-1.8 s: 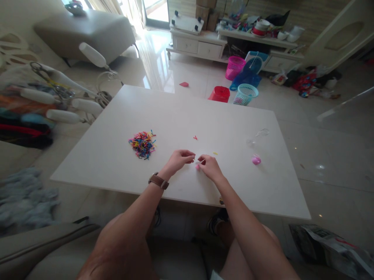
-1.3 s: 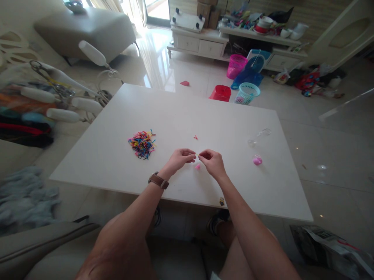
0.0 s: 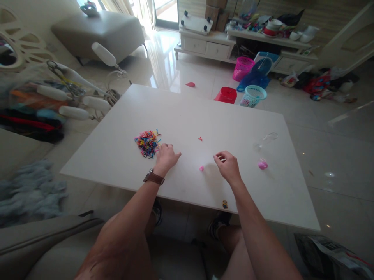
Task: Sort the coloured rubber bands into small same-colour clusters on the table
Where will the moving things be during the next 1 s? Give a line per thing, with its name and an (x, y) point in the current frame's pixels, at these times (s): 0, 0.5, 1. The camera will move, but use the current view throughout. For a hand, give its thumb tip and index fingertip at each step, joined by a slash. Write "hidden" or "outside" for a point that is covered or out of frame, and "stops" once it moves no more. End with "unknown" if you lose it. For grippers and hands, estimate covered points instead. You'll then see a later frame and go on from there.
left hand: (179, 153)/(173, 149) (167, 151)/(157, 151) (166, 150)/(156, 149)

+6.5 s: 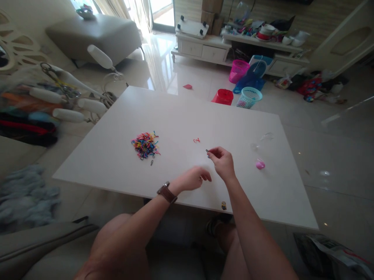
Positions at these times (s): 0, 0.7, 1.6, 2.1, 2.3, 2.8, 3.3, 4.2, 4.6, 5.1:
pink rubber band cluster: (200, 170) (200, 170) (200, 170) (200, 170) (201, 169) (196, 175) stops
black rubber band: (207, 152) (196, 158) (182, 149) stops
blue rubber band: hidden hidden hidden hidden hidden hidden hidden (189, 155) (212, 157) (202, 161)
left hand: (201, 181)/(211, 183) (196, 157)/(196, 159) (181, 156)/(183, 150) (200, 169)/(198, 165) (199, 169)/(201, 169) (194, 176)/(197, 174) (203, 160)/(203, 161) (187, 158)/(187, 158) (179, 165)/(182, 166) (198, 161)/(196, 160)
right hand: (207, 152)/(208, 153) (198, 160)/(198, 160) (203, 163)/(200, 164) (208, 159)/(206, 159) (209, 158)/(207, 159) (208, 159)/(207, 159) (204, 162)/(203, 161) (217, 151)/(220, 154) (211, 155)/(214, 158) (206, 161)/(204, 162)

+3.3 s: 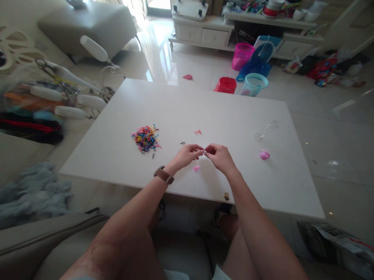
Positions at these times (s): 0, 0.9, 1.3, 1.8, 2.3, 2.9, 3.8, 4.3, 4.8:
pink rubber band cluster: (196, 168) (196, 168) (196, 168) (196, 168) (196, 168) (196, 167) (207, 163) stops
blue rubber band: hidden (190, 147) (213, 148) (203, 153) (193, 153) (185, 158) (189, 157) stops
left hand: (204, 152)/(204, 152) (188, 150)/(188, 150) (181, 158)/(183, 159) (199, 153)/(197, 152) (192, 155)/(193, 155) (182, 159)/(184, 155) (187, 160)/(190, 158) (178, 159)/(180, 155) (152, 159)/(153, 159)
right hand: (206, 153)/(204, 153) (219, 142)/(222, 145) (213, 147)/(216, 149) (207, 153)/(205, 153) (203, 153)/(202, 153) (197, 168)/(193, 166) (207, 164)/(206, 163) (208, 164)/(205, 161) (199, 163)/(196, 158)

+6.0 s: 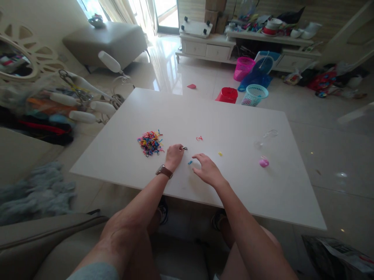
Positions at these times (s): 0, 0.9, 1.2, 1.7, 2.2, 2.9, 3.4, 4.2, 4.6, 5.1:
red rubber band: hidden (161, 152) (162, 151) (198, 138) (199, 138) (197, 138) (197, 138) (197, 138) hidden hidden
black rubber band: hidden hidden hidden hidden hidden hidden hidden (157, 148) (180, 147) (184, 149)
left hand: (183, 149)/(184, 148) (145, 138)/(148, 137) (149, 138)/(153, 137) (160, 143)/(162, 144) (166, 166)/(167, 156) (153, 154)/(156, 149) (153, 155)/(161, 152) (155, 150)/(158, 149) (178, 156)/(182, 152) (182, 157)/(185, 154)
right hand: (195, 168)/(191, 159) (161, 165)/(161, 153) (162, 164)/(164, 151) (193, 149)/(197, 138) (194, 149)/(199, 138) (198, 152)/(199, 140) (192, 160)/(190, 151) (180, 167)/(178, 162) (179, 180)/(175, 175) (180, 183)/(174, 177)

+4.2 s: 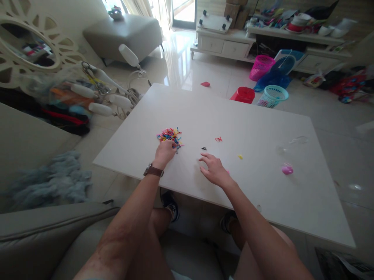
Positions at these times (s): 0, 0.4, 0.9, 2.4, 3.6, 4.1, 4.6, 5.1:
black rubber band: (176, 145) (200, 147) (204, 148) hidden hidden hidden hidden hidden
blue rubber band: hidden hidden hidden hidden hidden (179, 146) (201, 154) (210, 161)
left hand: (175, 148)/(178, 147) (198, 155)/(201, 152) (202, 157)/(204, 154) (194, 146)/(195, 145) (177, 155)/(179, 154) (179, 151)/(180, 153) (201, 157)/(201, 156) (208, 161)/(210, 160)
right hand: (201, 167)/(198, 162) (199, 180)/(195, 174) (200, 183)/(194, 177) unknown

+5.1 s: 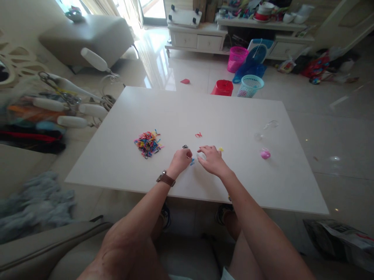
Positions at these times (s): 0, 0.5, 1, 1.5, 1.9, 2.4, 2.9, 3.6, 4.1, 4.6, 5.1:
pink rubber band: hidden hidden (162, 147) (163, 149) (187, 149) (208, 166) (208, 166) hidden hidden hidden hidden
black rubber band: hidden hidden hidden hidden hidden hidden hidden (159, 149) (163, 150) (185, 147) (186, 147)
left hand: (189, 159)/(192, 158) (163, 141)/(164, 143) (146, 135)/(150, 138) (148, 136)/(153, 136) (169, 144)/(172, 145) (190, 160)/(194, 160) (184, 159)/(187, 159) (157, 158)/(159, 158) (164, 154)/(168, 152) (182, 156)/(188, 148) (184, 157)/(189, 149)
right hand: (198, 157)/(196, 153) (177, 161)/(175, 156) (163, 159)/(161, 148) (163, 159)/(161, 150) (188, 156)/(184, 153) (210, 167)/(208, 170) (209, 162)/(208, 166) (207, 160)/(205, 161) stops

